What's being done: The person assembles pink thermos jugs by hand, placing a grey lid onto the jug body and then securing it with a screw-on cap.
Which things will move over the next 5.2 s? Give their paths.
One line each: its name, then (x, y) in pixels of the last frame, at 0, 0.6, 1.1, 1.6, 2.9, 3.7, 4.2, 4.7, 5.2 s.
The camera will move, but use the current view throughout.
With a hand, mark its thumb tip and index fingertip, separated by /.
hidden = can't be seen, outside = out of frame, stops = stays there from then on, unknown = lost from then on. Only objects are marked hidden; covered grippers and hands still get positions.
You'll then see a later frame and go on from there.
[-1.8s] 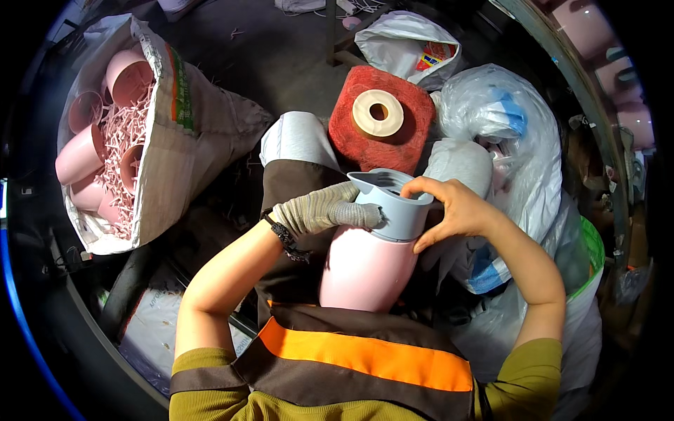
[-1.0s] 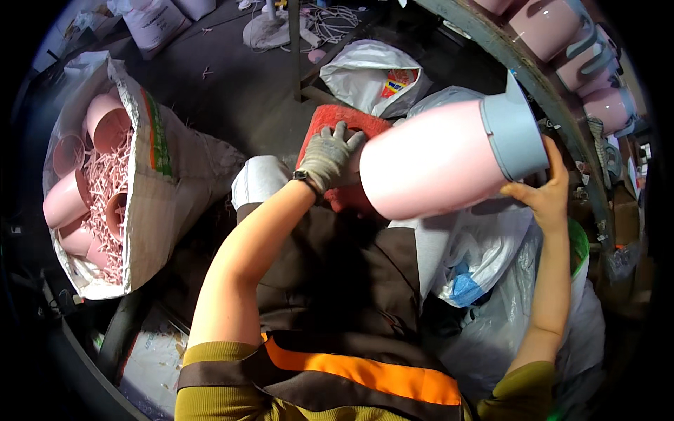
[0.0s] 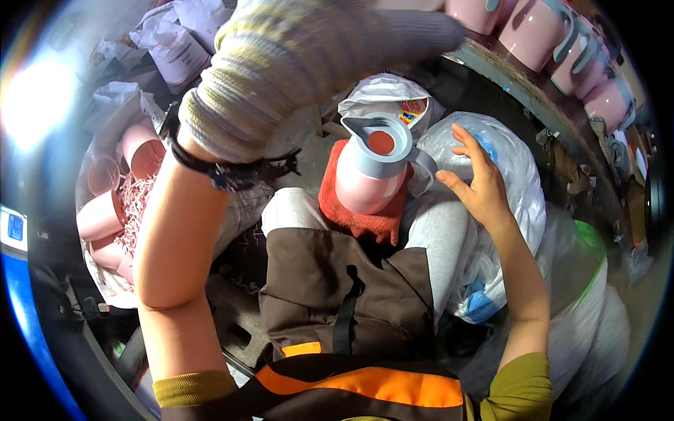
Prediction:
pink thermos jug with grey top: (373, 166) (416, 149) outside hidden hidden hidden hidden hidden hidden
cream ring-shaped cap tool: (302, 110) (341, 86) (357, 181) stops
pink jug body: hidden hidden (163, 343) (184, 355) (128, 359) (444, 294) (417, 296) (422, 301) (413, 331)
grey lid with spout and handle: hidden hidden hidden hidden hidden hidden hidden (511, 298) (384, 242)
left hand: (445, 53)/outside (371, 100)/(343, 67) (313, 213)/(303, 192) (213, 341)/(190, 340) (193, 296)/(188, 301) (353, 225)/(359, 218) (329, 240)/(337, 235) (358, 243)/(373, 236) (368, 252)/(373, 233)
right hand: (437, 176)/(459, 127) (473, 159)/(476, 126) outside (438, 60)/(436, 49) (303, 281)/(288, 278) (478, 328)/(471, 332) (480, 305)/(487, 303) (510, 309)/(533, 288) (383, 279)/(380, 202)

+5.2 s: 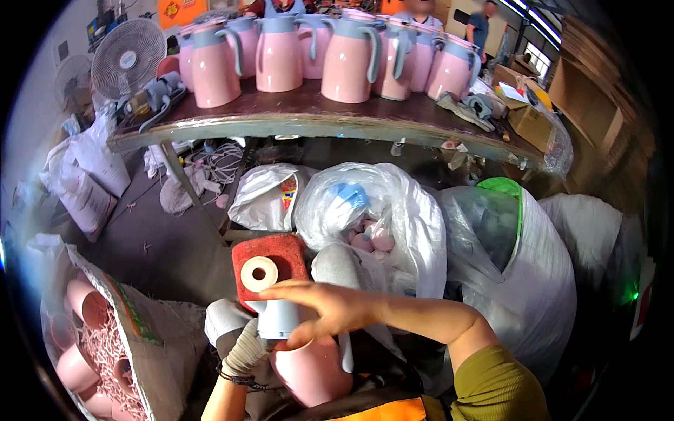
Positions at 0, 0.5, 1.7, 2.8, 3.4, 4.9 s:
pink jug body: (311, 368) (303, 377) (299, 370) (318, 390) (316, 377) (261, 282)
grey lid with spout and handle: (280, 318) (307, 302) (287, 315) (303, 336) (305, 330) (256, 244)
left hand: (286, 329)/(285, 313) (269, 343)/(294, 327) (249, 322)/(285, 309) (304, 349)/(301, 327) (246, 291)/(265, 293) (215, 184)/(188, 127)
right hand: (293, 344)/(265, 291) (338, 291)/(322, 285) (309, 298)/(300, 291) (336, 357)/(308, 323) (340, 351)/(318, 324) (313, 253)/(310, 210)

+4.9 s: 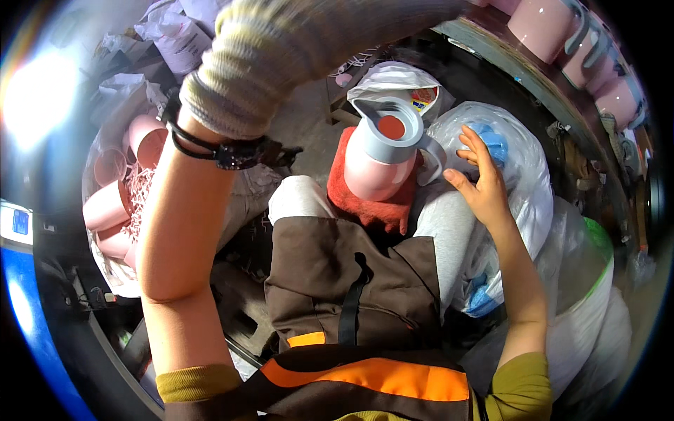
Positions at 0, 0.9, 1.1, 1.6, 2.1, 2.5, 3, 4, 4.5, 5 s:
cream ring-shaped cap tool: hidden (413, 112) (411, 99) (340, 143) (341, 159) stops
pink jug body: (376, 172) (376, 172) (376, 172) (392, 188) (376, 288) (375, 293) (377, 284) (379, 293) (382, 315) (384, 321)
grey lid with spout and handle: (390, 131) (390, 131) (390, 131) (454, 148) (420, 240) (446, 199) (398, 220) (393, 236) (395, 255) (407, 263)
left hand: (449, 21)/outside (419, 130)/(412, 88) (423, 111)/(407, 71) (354, 147)/(334, 128) (376, 208)/(410, 221) (380, 248)/(406, 238) (355, 199)/(395, 213) (376, 246)/(397, 232) (390, 276)/(400, 251) (401, 287)/(411, 249)
right hand: (447, 173)/(467, 128) (431, 170)/(433, 140) (431, 164)/(432, 136) (469, 178)/(468, 161) (459, 248)/(459, 238) (468, 229)/(465, 227) (448, 214)/(440, 223) (432, 235)/(430, 235) (427, 259)/(429, 252) (432, 305)/(418, 260)

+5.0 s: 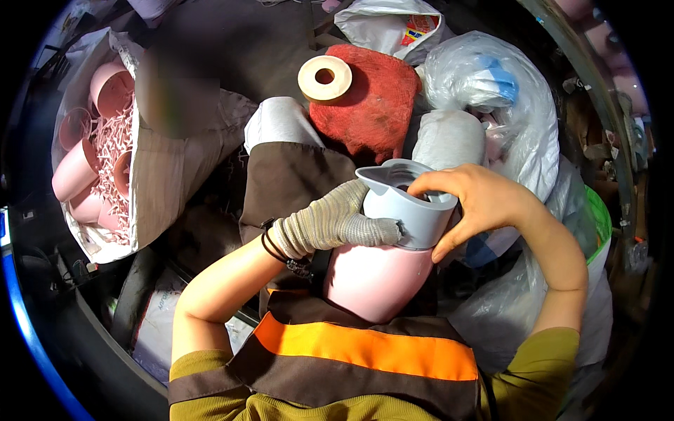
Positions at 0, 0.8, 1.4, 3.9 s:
cream ring-shaped cap tool: (324, 78) (339, 79) (214, 54) (350, 79)
pink jug body: (377, 281) (403, 98) (363, 86) hidden
grey lid with spout and handle: (409, 206) (464, 60) (387, 42) hidden
left hand: (398, 236)/(409, 186) (345, 100)/(339, 57) (235, 58)/(201, 32) (178, 268)/(171, 272)
right hand: (434, 260)/(418, 202) (474, 115)/(479, 66) (405, 86)/(404, 45) unknown

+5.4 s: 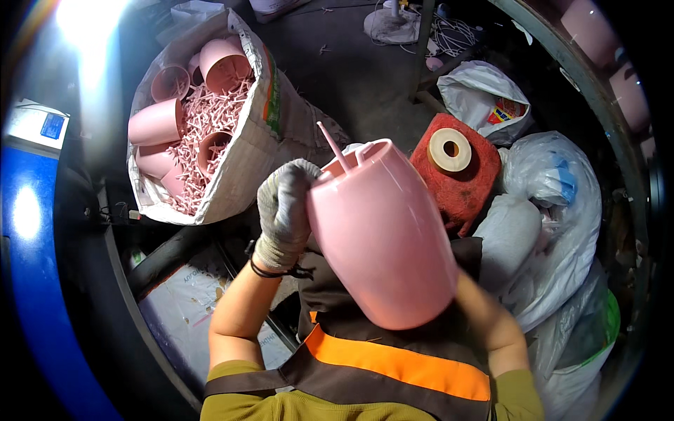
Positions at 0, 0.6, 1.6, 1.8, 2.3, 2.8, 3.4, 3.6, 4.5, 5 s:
pink jug body: (381, 237) (269, 216) (432, 273) (432, 279) (439, 297) (430, 291) (427, 291) (428, 286) (434, 289) (430, 297)
grey lid with spout and handle: hidden hidden hidden hidden (543, 273) (490, 189) (519, 235) (520, 241) (465, 225) (461, 237)
small pink molded plastic parts: (342, 153) (504, 136) hidden hidden hidden hidden hidden hidden hidden hidden
left hand: (304, 167)/(325, 179) (253, 170)/(247, 184) (442, 195)/(434, 207) (438, 217)/(443, 218) (465, 281)/(486, 252) (441, 235)/(455, 231) (457, 247)/(464, 243) (451, 261)/(461, 249) (435, 183)/(467, 216) (446, 238)/(461, 230)
right hand: (413, 231)/(406, 213) (371, 135)/(357, 133) (484, 339)/(499, 329) (498, 339)/(504, 337) (583, 239)/(553, 233) (474, 231)/(519, 200) (539, 261)/(545, 245) (538, 267)/(544, 252) (503, 234)/(495, 229) (491, 246)/(491, 231)

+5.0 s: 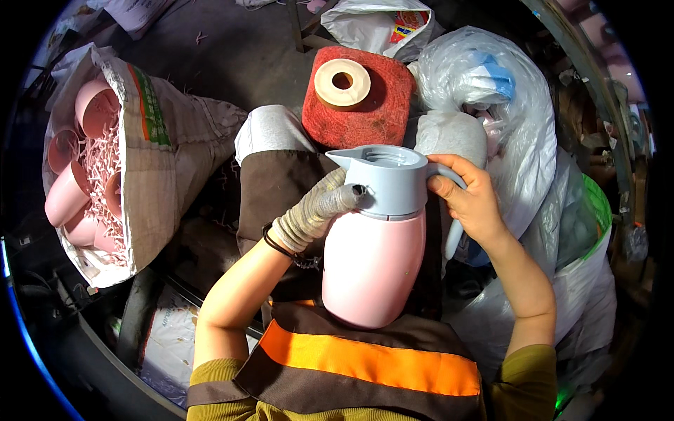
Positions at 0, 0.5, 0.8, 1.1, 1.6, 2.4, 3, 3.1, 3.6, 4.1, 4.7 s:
cream ring-shaped cap tool: (342, 82) (342, 82) (342, 82) (342, 82) (345, 74) (237, 66) (430, 25) (417, 26) (327, 8) (345, 98) (345, 98)
pink jug body: (372, 267) (369, 275) (374, 280) (373, 277) (382, 251) (361, 81) (400, 98) (400, 98) hidden hidden hidden
grey lid with spout and handle: (386, 181) (381, 191) (394, 197) (398, 197) (433, 181) (396, 46) (442, 70) (442, 70) hidden hidden hidden
left hand: (358, 195)/(386, 170) (366, 209)/(386, 179) (377, 220)/(395, 183) (383, 221)/(402, 181) (362, 84)/(360, 72) (249, 49)/(222, 32) (443, 45)/outside (430, 49)/outside (342, 17)/outside (261, 74)/(255, 64) (318, 133)/(319, 132)
right hand: (427, 180)/(423, 160) (420, 193)/(416, 177) (422, 235)/(421, 171) (421, 254)/(410, 193) (457, 237)/(449, 179) (412, 94)/(409, 39) (476, 126)/(486, 70) (459, 108)/(471, 62) unknown

